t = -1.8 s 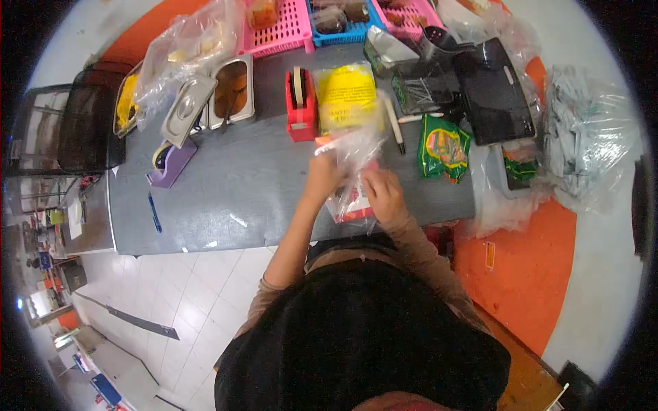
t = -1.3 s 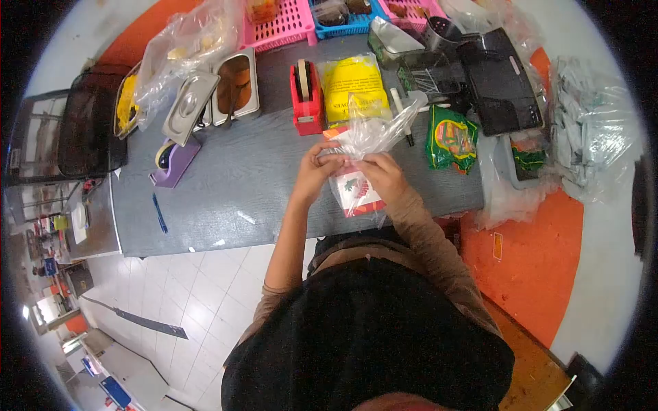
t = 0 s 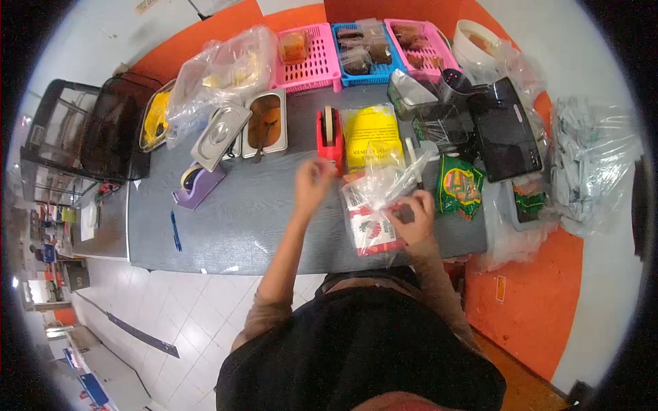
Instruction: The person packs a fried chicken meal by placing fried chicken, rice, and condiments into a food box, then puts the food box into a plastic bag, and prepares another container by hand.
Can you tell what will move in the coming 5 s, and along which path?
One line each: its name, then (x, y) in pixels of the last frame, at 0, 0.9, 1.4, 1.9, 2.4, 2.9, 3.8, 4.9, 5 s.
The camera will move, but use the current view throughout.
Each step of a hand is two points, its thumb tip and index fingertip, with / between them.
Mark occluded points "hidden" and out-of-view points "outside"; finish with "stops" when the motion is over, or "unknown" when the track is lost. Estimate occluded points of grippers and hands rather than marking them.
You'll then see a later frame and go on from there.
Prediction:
red and white food box: (372, 214) (372, 214) (367, 213) (385, 292) outside outside outside stops
clear plastic carrier bag: (380, 195) (381, 194) (370, 194) (390, 302) outside outside outside stops
left hand: (336, 176)/(331, 173) (327, 150)/(298, 140) (315, 184)/(296, 178) (382, 246)/(386, 223) (366, 401)/(393, 391) outside outside outside outside
right hand: (391, 215)/(401, 207) (399, 213)/(401, 200) (365, 214)/(371, 191) (377, 287)/(384, 281) outside outside outside outside outside

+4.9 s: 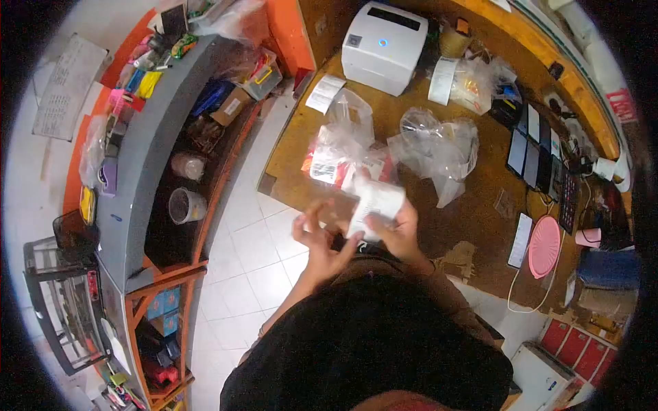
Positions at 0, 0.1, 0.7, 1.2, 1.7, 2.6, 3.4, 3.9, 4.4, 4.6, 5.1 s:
red and white food box: (347, 164) (347, 164) (347, 164) (347, 164) (340, 179) (346, 175) (307, 148) (308, 169) (354, 134) stops
clear plastic carrier bag: (347, 142) (347, 142) (347, 142) (347, 142) (361, 156) (354, 156) (346, 94) (351, 123) (358, 98) (363, 96) (363, 96)
long white receipt: (374, 207) (387, 199) (371, 203) (360, 207) (338, 189) (316, 204) (300, 172) (301, 170) (327, 115) stops
left hand: (358, 236)/(304, 211) (360, 247)/(322, 217) (338, 206)/(322, 169) (321, 182)/(294, 149) (313, 162)/(301, 132) (317, 245)/(316, 250) (319, 233)/(319, 226) (277, 142)/(281, 139) (296, 150)/(297, 150) (338, 171)/(341, 167) (420, 174)/(420, 162)
right hand: (373, 211)/(376, 187) (377, 200)/(380, 177) (381, 209)/(363, 180) (379, 227)/(371, 210) (355, 213)/(358, 209) (329, 204)/(324, 197) (327, 111)/(330, 107) (340, 132)/(337, 133) (347, 117)/(367, 100) (364, 160)/(379, 124) (471, 185)/(472, 177)

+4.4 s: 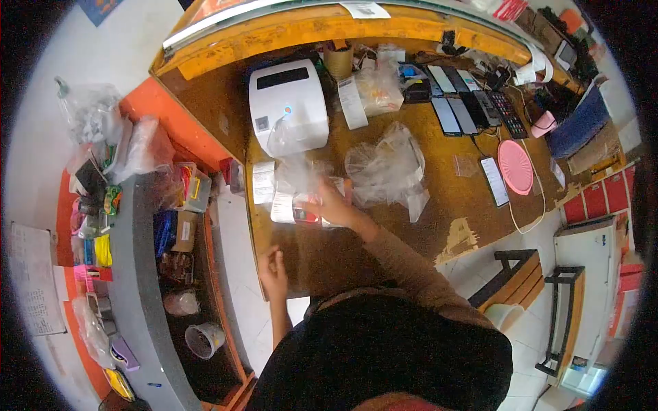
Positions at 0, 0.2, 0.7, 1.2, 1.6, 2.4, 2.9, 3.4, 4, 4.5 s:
red and white food box: (311, 206) (309, 204) (309, 204) (309, 204) (307, 188) (305, 181) stops
clear plastic carrier bag: (300, 180) (303, 174) (303, 174) (303, 174) (297, 163) (292, 163) stops
knotted clear bag of food containers: (388, 172) (388, 172) (390, 166) (389, 170) (390, 155) stops
white order slip with QR code: (365, 10) (365, 10) (365, 10) (365, 10) (365, 10) (365, 10) (367, 14) (373, 40) (375, 46) (375, 46)
left hand: (276, 253)/(277, 251) (323, 247)/(322, 242) (386, 202)/(379, 190) (361, 226)/(342, 222) (343, 193)/(317, 189) (380, 200)/(359, 199) (354, 32)/(367, 16) (359, 73)/(375, 59) (341, 103)/(338, 90) (351, 213)/(349, 207)
right hand: (302, 202)/(308, 175) (344, 235)/(336, 196) (431, 181)/(427, 172) (411, 185)/(419, 164) (404, 158)/(415, 137) (452, 186)/(466, 165) (435, 202)/(445, 179) stops

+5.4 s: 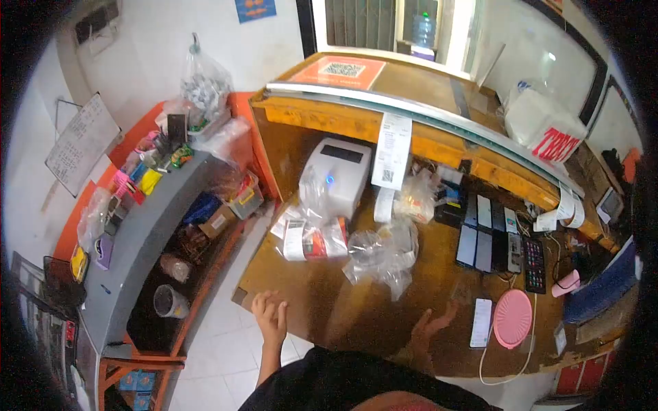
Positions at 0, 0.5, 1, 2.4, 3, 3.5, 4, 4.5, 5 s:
blue storage box lid with yellow handle: (203, 209) (203, 209) (203, 209) (203, 209) (192, 213) (227, 187) stops
left hand: (283, 304)/(278, 300) (200, 315)/(217, 300) (153, 298)/(162, 295) (197, 188)/(198, 187) (198, 222)/(196, 219) (227, 190)/(231, 189) (212, 201)/(207, 196) unknown
right hand: (427, 305)/(448, 295) (206, 341)/(194, 319) (223, 282)/(229, 274) (281, 267)/(279, 268) (275, 268)/(272, 275) (267, 241)/(265, 251) (263, 234)/(265, 230) (216, 220)/(217, 216) (217, 234)/(218, 228)

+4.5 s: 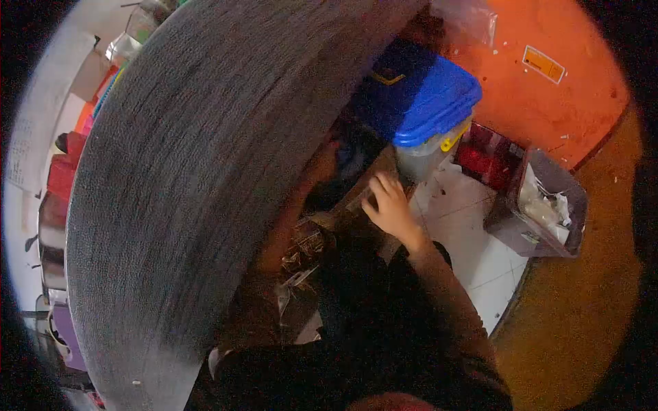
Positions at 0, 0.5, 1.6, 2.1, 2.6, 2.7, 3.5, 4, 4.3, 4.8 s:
black compartment food tray: hidden hidden hidden hidden hidden hidden (310, 177) (297, 195) (300, 193) (301, 182)
right hand: (367, 200)/(371, 185) (368, 239)/(370, 223) (339, 233)/(344, 221) (329, 228)/(337, 217) (330, 199)/(341, 194) (330, 198)/(341, 193) (294, 188)/(307, 154) (291, 216)/(303, 173) (303, 181)/(321, 156) (313, 164)/(334, 150)

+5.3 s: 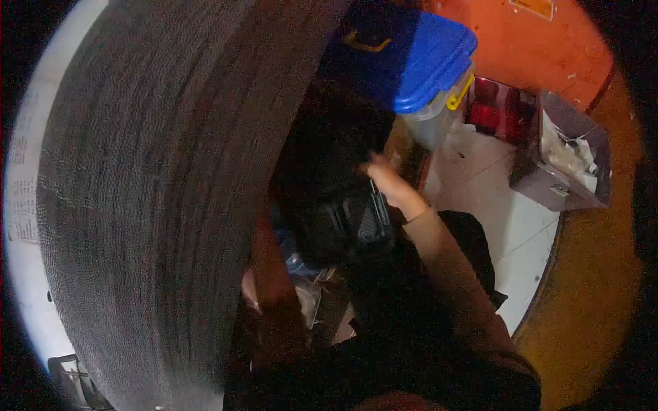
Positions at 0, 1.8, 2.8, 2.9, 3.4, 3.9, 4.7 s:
black compartment food tray: (337, 218) (507, 257) outside outside outside outside outside
left hand: (304, 185)/(312, 183) (289, 354)/(295, 351) unknown
right hand: (357, 169)/(351, 159) (523, 215)/(521, 213) unknown

